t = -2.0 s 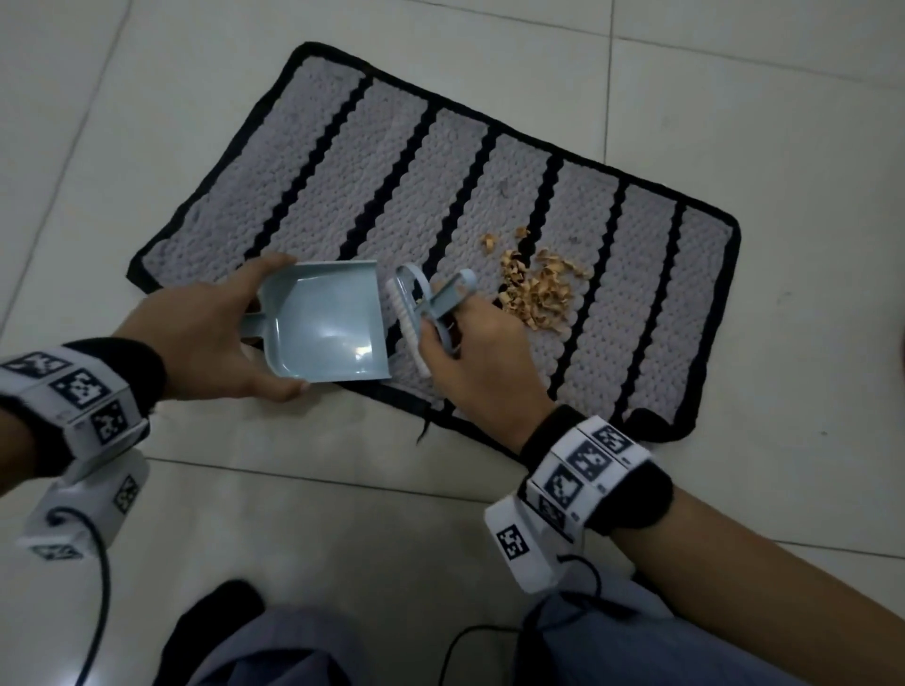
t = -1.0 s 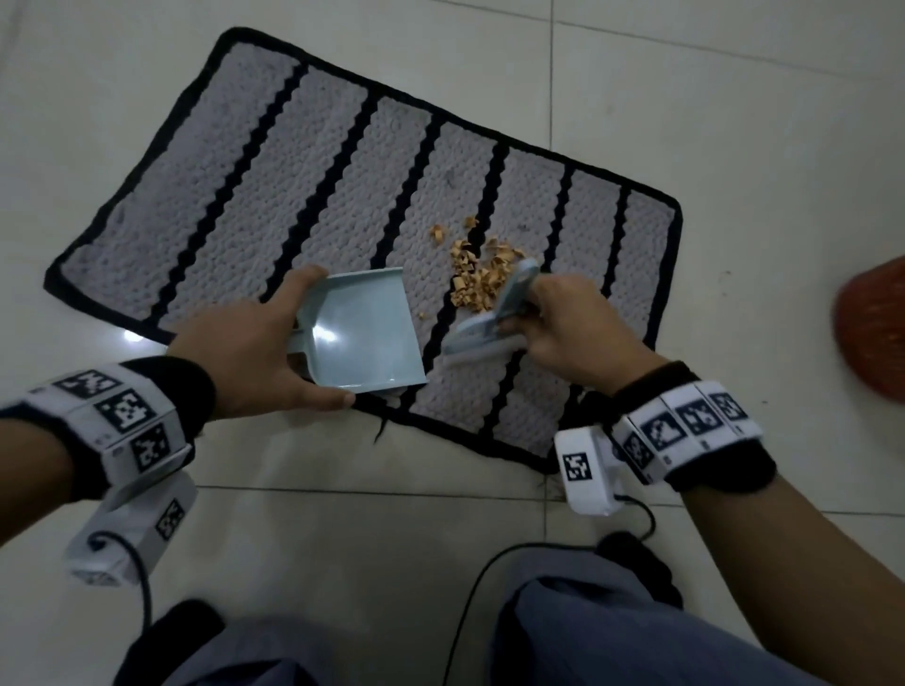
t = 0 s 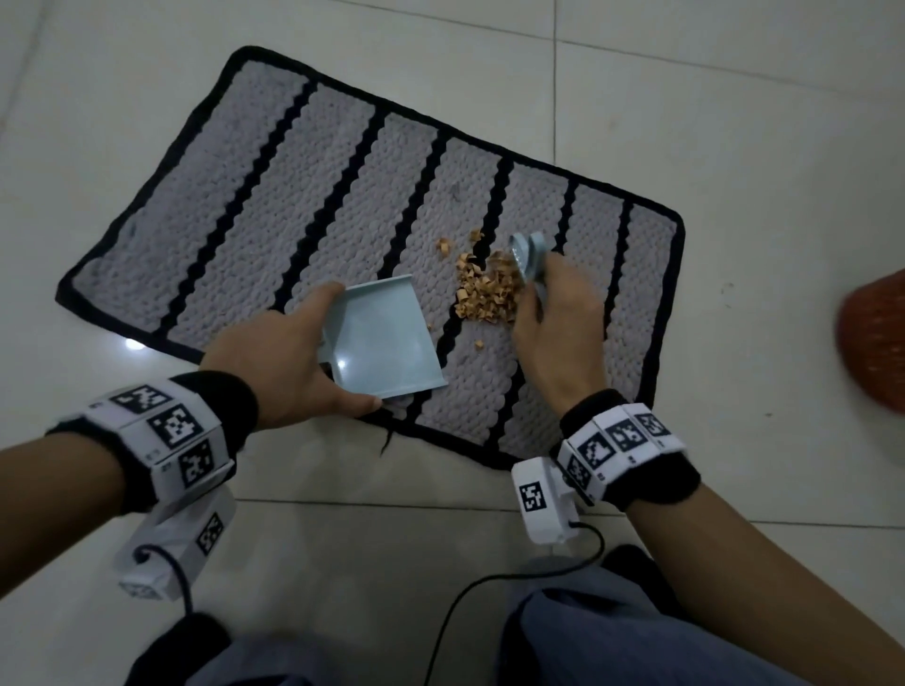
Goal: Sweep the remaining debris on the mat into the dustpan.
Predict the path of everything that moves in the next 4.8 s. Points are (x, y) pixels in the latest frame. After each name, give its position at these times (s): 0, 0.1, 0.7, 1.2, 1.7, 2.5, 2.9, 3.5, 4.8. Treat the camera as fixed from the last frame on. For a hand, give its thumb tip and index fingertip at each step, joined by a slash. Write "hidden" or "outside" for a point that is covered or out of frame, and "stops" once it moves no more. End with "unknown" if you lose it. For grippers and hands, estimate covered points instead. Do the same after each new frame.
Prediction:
light blue hand brush: (527, 259) (507, 264) (490, 232) (448, 297) (441, 257) (455, 251) (470, 275) (469, 315) (505, 258)
pile of brown debris: (486, 289) (476, 287) (420, 324) (418, 335) (418, 347) (404, 354) (397, 354) (389, 354) (396, 343)
right hand: (532, 284)/(527, 272) (513, 290)/(509, 277) (505, 256)/(501, 247) (484, 309)/(462, 298) (483, 267)/(461, 256) (469, 274)/(462, 255) (489, 286)/(480, 283) (499, 311)/(490, 321) (516, 282)/(512, 274)

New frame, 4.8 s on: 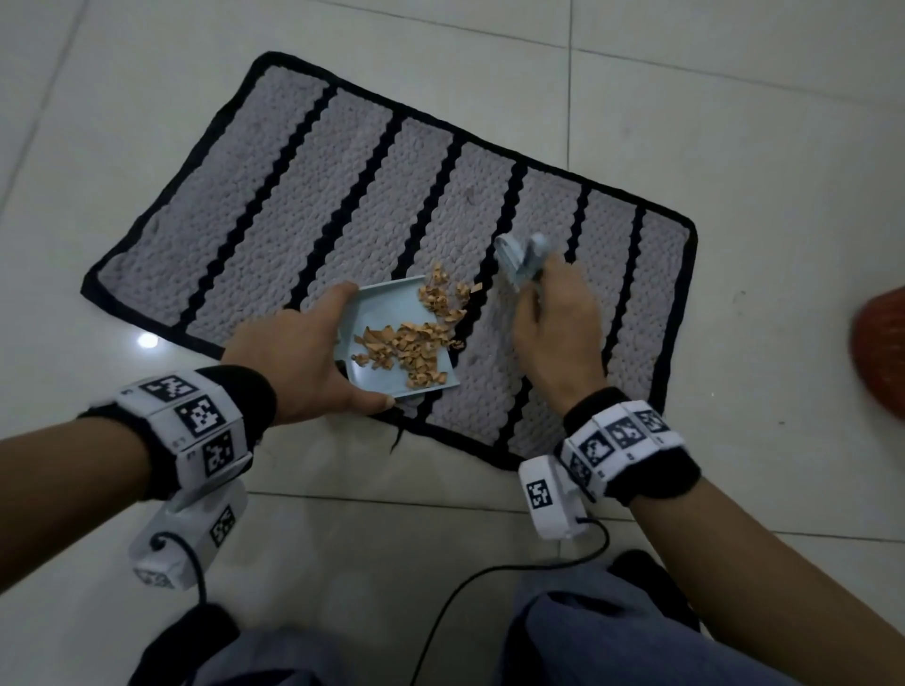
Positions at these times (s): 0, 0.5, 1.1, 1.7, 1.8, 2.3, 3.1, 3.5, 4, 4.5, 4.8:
light blue dustpan: (396, 338) (392, 337) (394, 338) (394, 337) (393, 337) (395, 338) (394, 338) (391, 338) (393, 337) (290, 284) (248, 320)
light blue hand brush: (519, 260) (423, 341) (443, 322) (454, 313) (431, 327) (529, 298) (578, 327) (426, 355) (500, 315) (517, 275) (491, 278)
pile of brown debris: (412, 341) (388, 354) (391, 355) (392, 354) (390, 355) (392, 353) (390, 353) (386, 353) (388, 353) (291, 299) (251, 336)
left hand: (393, 399)/(353, 285) (395, 401)/(354, 287) (390, 399)/(351, 286) (391, 399)/(354, 285) (391, 398)/(354, 284) (392, 400)/(353, 287) (391, 401)/(352, 285) (391, 399)/(352, 283) (392, 397)/(348, 281) (294, 353)/(243, 236) (250, 389)/(198, 279)
right hand: (530, 285)/(526, 276) (441, 344)/(433, 334) (465, 338)/(460, 329) (472, 336)/(464, 316) (453, 348)/(444, 332) (533, 321)/(527, 311) (577, 347)/(570, 341) (440, 357)/(433, 342) (505, 323)/(499, 330) (526, 274)/(516, 275) (501, 276)/(493, 269)

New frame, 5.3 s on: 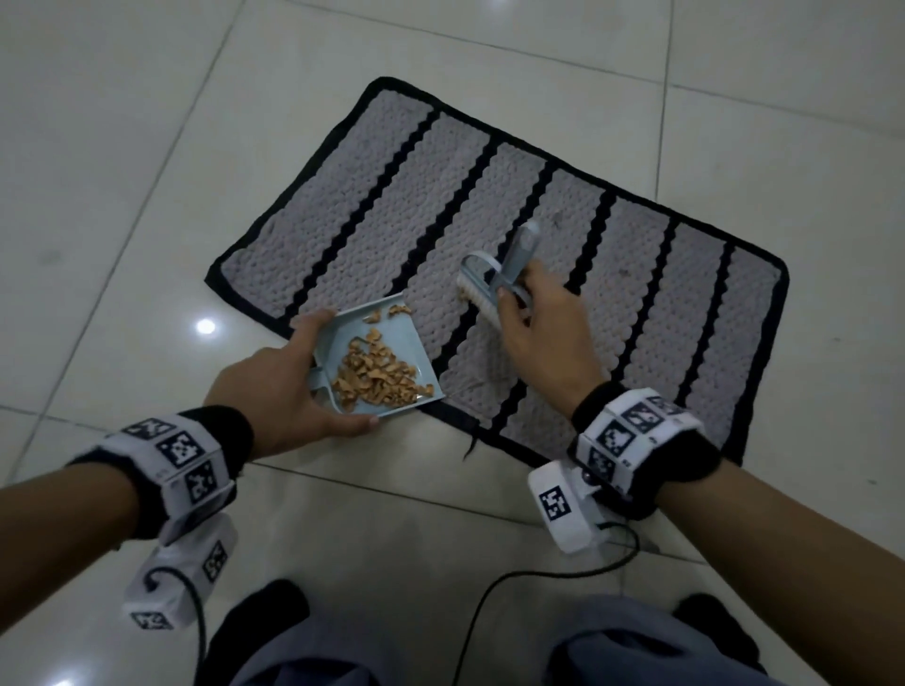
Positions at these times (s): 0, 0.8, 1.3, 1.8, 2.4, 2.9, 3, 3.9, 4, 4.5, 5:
light blue dustpan: (375, 358) (376, 359) (374, 357) (375, 357) (375, 360) (377, 359) (378, 360) (378, 360) (378, 359) (352, 297) (323, 276)
light blue hand brush: (496, 280) (500, 290) (407, 355) (402, 357) (413, 341) (504, 318) (509, 332) (440, 337) (406, 363) (462, 256) (495, 230)
pile of brown debris: (378, 373) (376, 379) (371, 382) (370, 384) (374, 379) (378, 378) (379, 379) (376, 377) (370, 378) (345, 318) (319, 296)
left hand: (378, 419)/(329, 312) (380, 418)/(329, 310) (380, 418)/(329, 311) (383, 421)/(332, 311) (384, 420)/(331, 309) (384, 422)/(331, 309) (384, 421)/(332, 309) (383, 419)/(334, 310) (384, 419)/(334, 309) (354, 364)/(300, 252) (328, 341)/(274, 226)
right hand: (508, 289)/(498, 276) (514, 315)/(509, 287) (426, 370)/(421, 344) (425, 373)/(415, 340) (434, 351)/(423, 324) (501, 339)/(495, 323) (508, 349)/(505, 337) (460, 361)/(449, 323) (428, 381)/(415, 344) (473, 261)/(464, 240) (499, 223)/(489, 206)

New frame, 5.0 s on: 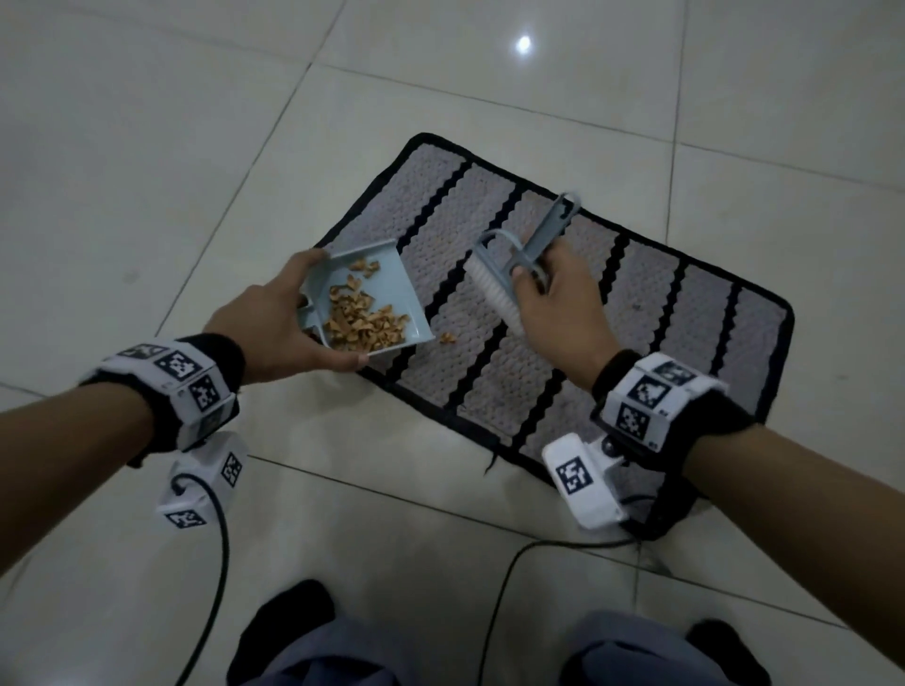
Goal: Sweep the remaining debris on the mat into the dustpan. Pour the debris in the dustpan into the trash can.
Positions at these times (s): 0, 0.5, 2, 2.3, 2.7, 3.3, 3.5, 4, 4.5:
light blue dustpan: (366, 300) (393, 373) (393, 361) (430, 288) (592, 99) outside outside outside outside
light blue hand brush: (518, 265) (461, 338) (448, 340) (501, 249) (735, 49) outside outside outside outside
pile of brown debris: (362, 317) (387, 390) (387, 378) (425, 303) (581, 121) outside outside outside hidden
left hand: (368, 355)/(327, 256) (397, 427)/(355, 327) (395, 416)/(354, 314) (428, 345)/(393, 240) (581, 177)/(545, 35) outside outside outside outside
right hand: (522, 259)/(513, 244) (468, 357)/(460, 334) (461, 353)/(449, 335) (507, 251)/(497, 239) (744, 41)/(740, 19) outside outside outside outside

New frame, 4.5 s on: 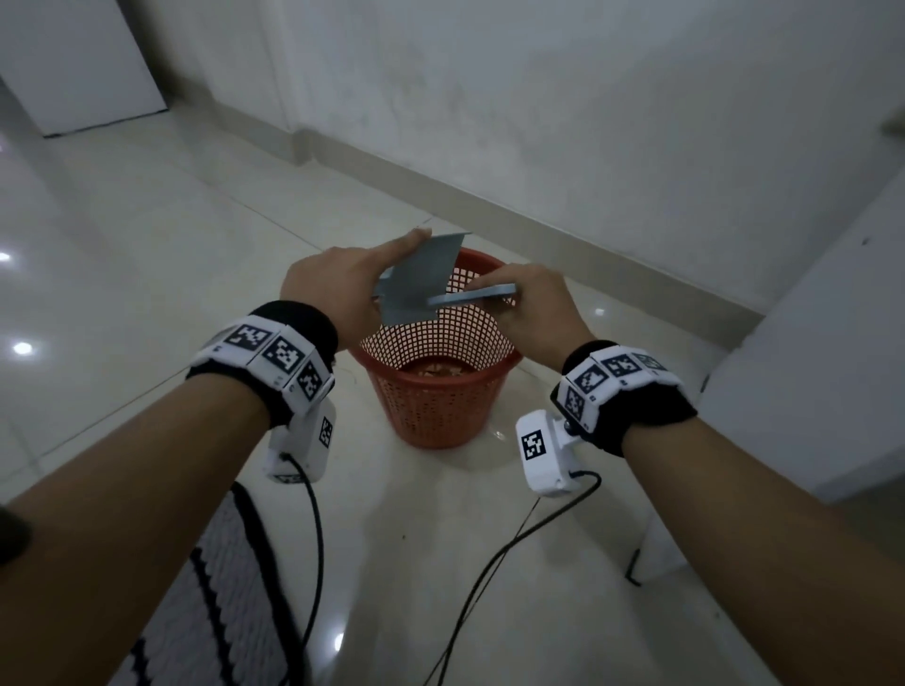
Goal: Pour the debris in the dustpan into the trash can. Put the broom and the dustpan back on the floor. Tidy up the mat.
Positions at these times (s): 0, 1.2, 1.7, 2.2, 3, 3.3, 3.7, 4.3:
light blue dustpan: (419, 279) (427, 271) (415, 280) (438, 284) (571, 446) (553, 465) (546, 475) (522, 489)
light blue hand brush: (460, 297) (489, 253) (465, 254) (437, 287) (566, 446) (549, 468) (544, 476) (519, 489)
left hand: (374, 291)/(420, 219) (403, 306)/(387, 206) (412, 325)/(380, 226) (457, 361)/(441, 272) (542, 504)/(530, 410) (525, 519)/(509, 448) (522, 525)/(517, 502) (358, 548)/(348, 538)
right hand: (487, 300)/(467, 289) (492, 261)/(491, 271) (474, 266)/(467, 273) (454, 308)/(438, 291) (561, 489)/(559, 452) (553, 510)/(543, 492) (550, 522)/(538, 507) (377, 562)/(362, 539)

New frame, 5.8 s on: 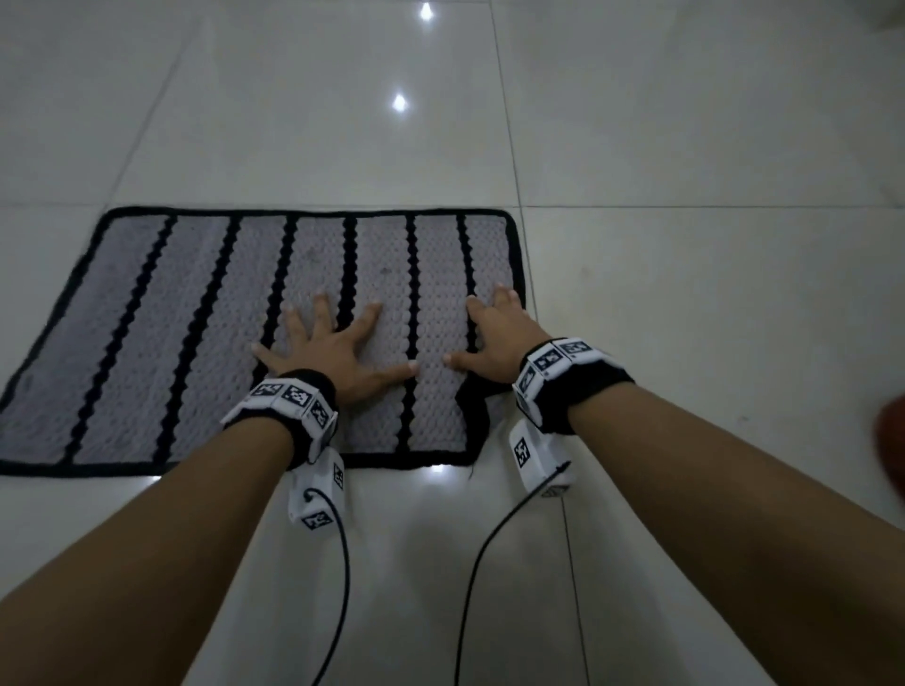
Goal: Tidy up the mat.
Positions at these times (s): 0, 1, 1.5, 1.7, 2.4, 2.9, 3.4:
gray mat with black stripes: (266, 337) (293, 317) (293, 321) (289, 321) stops
right hand: (445, 357)/(475, 295) (512, 405)/(539, 360) (505, 424)/(531, 374) (505, 404)/(533, 360) (500, 459)/(517, 402) (508, 482)/(519, 418) (514, 480)/(517, 419)

